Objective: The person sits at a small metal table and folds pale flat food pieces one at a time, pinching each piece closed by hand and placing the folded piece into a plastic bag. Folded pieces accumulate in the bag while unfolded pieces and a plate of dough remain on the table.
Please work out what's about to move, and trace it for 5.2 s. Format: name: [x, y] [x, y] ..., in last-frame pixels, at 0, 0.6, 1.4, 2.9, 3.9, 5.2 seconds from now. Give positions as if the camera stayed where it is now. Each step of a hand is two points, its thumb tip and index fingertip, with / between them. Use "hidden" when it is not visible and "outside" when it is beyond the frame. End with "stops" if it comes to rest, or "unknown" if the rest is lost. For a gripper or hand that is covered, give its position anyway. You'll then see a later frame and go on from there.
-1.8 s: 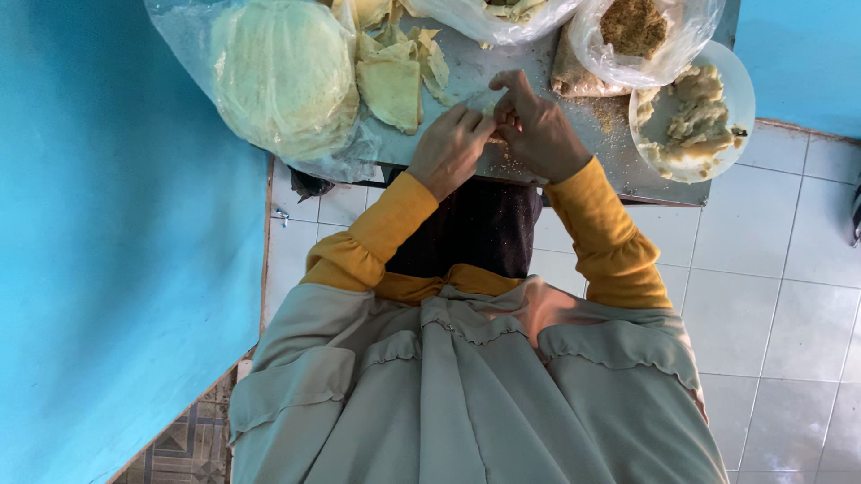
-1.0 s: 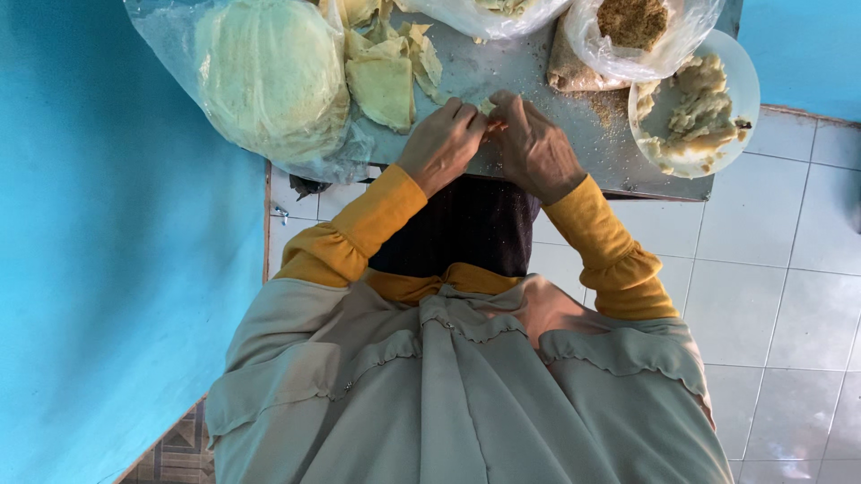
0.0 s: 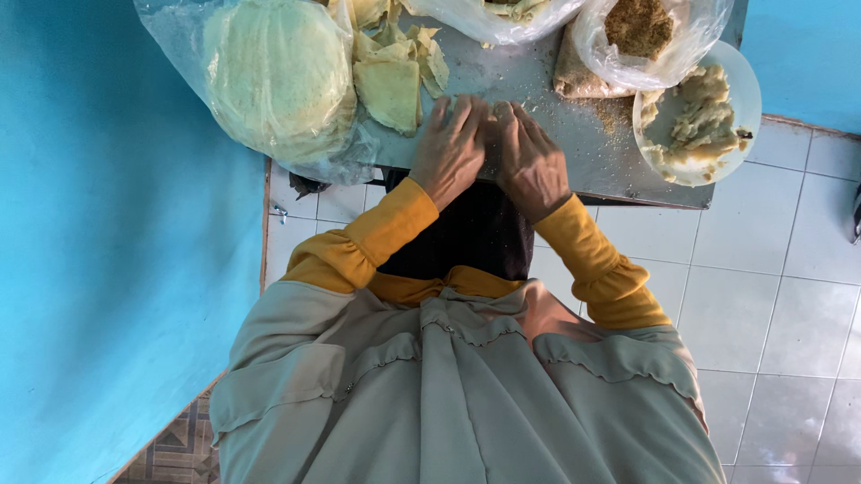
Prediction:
stack of pale cut wrappers: [390, 90] [390, 90] [395, 75] [473, 179] [445, 169] [380, 104]
left hand: [478, 139]/[477, 108] [376, 98]/[375, 62] [365, 95]/[364, 70] [451, 185]/[473, 171] [435, 180]/[439, 171] [475, 188]/[481, 186]
right hand: [507, 139]/[508, 103] [499, 84]/[491, 45] [418, 79]/[419, 49] [500, 203]/[533, 164] [548, 175]/[572, 148] [699, 135]/[678, 128]

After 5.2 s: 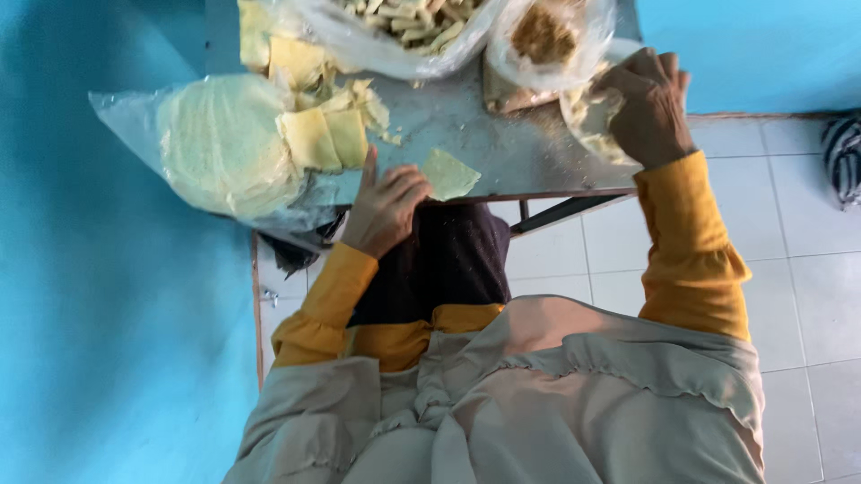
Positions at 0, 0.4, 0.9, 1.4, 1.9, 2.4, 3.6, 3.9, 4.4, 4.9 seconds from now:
pale pastry wrapper: [448, 175] [436, 185] [425, 182] [423, 182] [423, 167] [427, 160] [412, 156] [415, 163] stops
left hand: [425, 191]/[430, 187] [410, 202]/[413, 198] [411, 200]/[407, 190] [411, 201]/[402, 196] [407, 176]/[401, 169] [405, 185]/[403, 178] [401, 182]/[396, 178] [400, 179]/[395, 183] [412, 195]/[409, 179] [415, 194]/[418, 171]
right hand: [617, 93]/[595, 90] [439, 187]/[426, 164] [446, 170]/[413, 145] [444, 175]/[410, 153] [441, 173]/[439, 145] [535, 62]/[533, 27] [421, 174]/[415, 155] [447, 184]/[439, 163] [453, 186]/[432, 170] [453, 175]/[441, 135]

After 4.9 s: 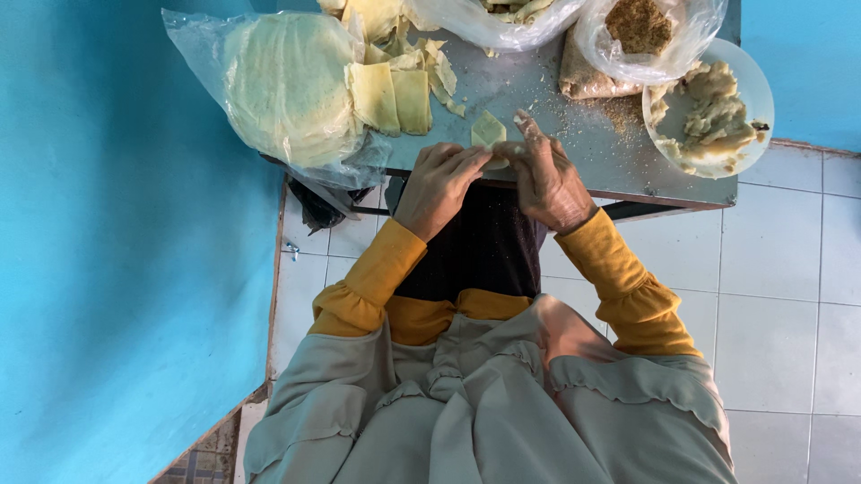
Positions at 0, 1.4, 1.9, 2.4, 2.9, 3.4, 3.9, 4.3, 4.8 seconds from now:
stack of pale cut wrappers: [389, 98] [389, 98] [389, 98] [389, 98] [389, 98] [368, 86] [442, 89] [463, 114] [429, 117]
left hand: [476, 174]/[486, 150] [478, 150]/[478, 140] [477, 156]/[474, 143] [479, 127]/[474, 93] [366, 86]/[368, 54] [333, 96]/[327, 66] [418, 100]/[411, 79] [461, 135]/[457, 115] [423, 111]/[419, 111]
right hand: [520, 160]/[521, 116] [499, 135]/[498, 81] [501, 147]/[493, 100] [504, 129]/[505, 79] [532, 46]/outside [389, 94]/[378, 34] [481, 97]/[507, 34] [483, 143]/[519, 83] [576, 107]/[583, 72]

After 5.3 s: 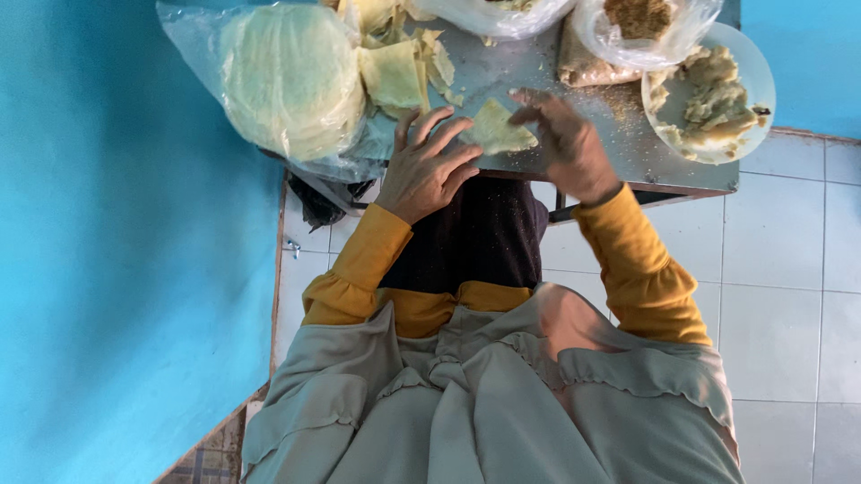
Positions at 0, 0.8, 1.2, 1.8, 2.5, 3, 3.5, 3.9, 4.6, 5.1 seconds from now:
left hand: [476, 169]/[474, 154] [475, 164]/[475, 150] [476, 164]/[477, 151] [477, 170]/[474, 158] [476, 167]/[475, 152] [474, 167]/[475, 152] [478, 143]/[460, 135] [478, 130]/[469, 117] [471, 138]/[456, 128] [469, 137]/[456, 136]
right hand: [544, 127]/[516, 99] [522, 130]/[489, 103] [510, 117]/[481, 93] [501, 106]/[497, 118] [530, 107]/[505, 105] [518, 119]/[508, 123] [597, 104]/[570, 97] outside [538, 71]/[547, 58] [530, 130]/[521, 117]

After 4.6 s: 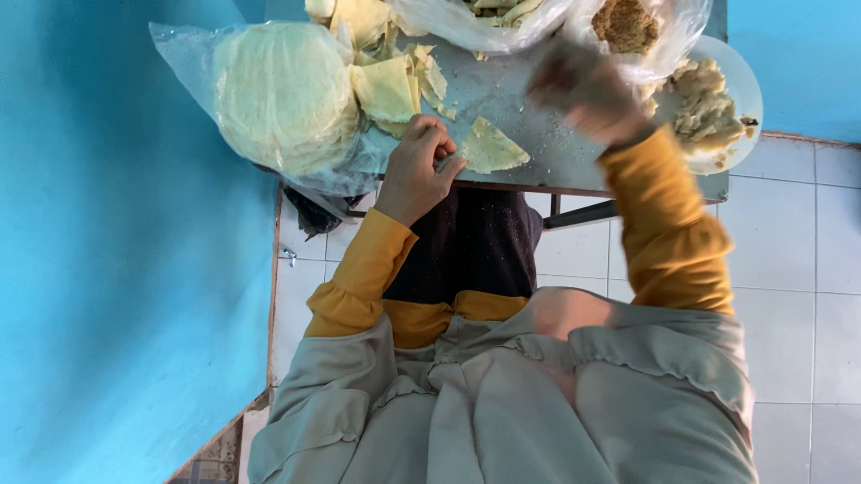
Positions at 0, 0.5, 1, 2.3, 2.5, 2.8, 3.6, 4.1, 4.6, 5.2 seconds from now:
left hand: [462, 161]/[447, 152] [460, 160]/[448, 159] [469, 164]/[467, 150] [476, 175]/[487, 155] [478, 177]/[484, 163] [469, 176]/[478, 166] [481, 160]/[481, 157] [484, 163]/[485, 154] [484, 160]/[488, 146] [488, 143]/[476, 137]
right hand: [528, 96]/[537, 83] [521, 154]/[512, 142] [526, 156]/[526, 127] [516, 162]/[519, 115] [513, 161]/[514, 122] [511, 166]/[512, 132] [497, 152]/[488, 117] [510, 168]/[502, 124] [505, 142]/[489, 103] [505, 145]/[501, 94]

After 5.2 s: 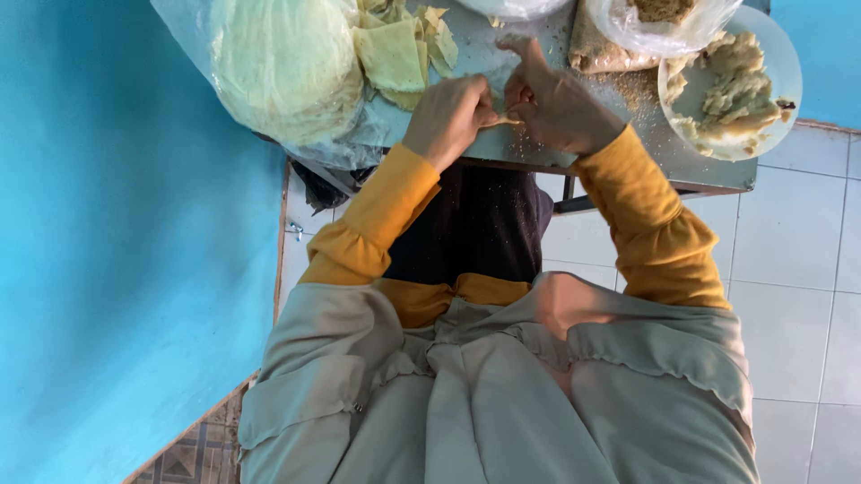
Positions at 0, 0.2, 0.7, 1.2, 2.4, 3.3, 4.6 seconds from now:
stack of pale cut wrappers: [391, 56] [391, 56] [391, 56] [391, 56] [389, 36] [468, 108] [389, 55]
left hand: [495, 110]/[482, 103] [487, 122]/[488, 106] [486, 122]/[488, 101] [498, 122]/[491, 93] [347, 60]/[351, 32] [460, 128]/[456, 98] [476, 152]/[473, 141]
right hand: [513, 112]/[510, 54] [520, 101]/[513, 61] [517, 97]/[511, 66] [523, 114]/[511, 66] [393, 33]/outside [486, 114]/[509, 77] [715, 102]/[685, 63]

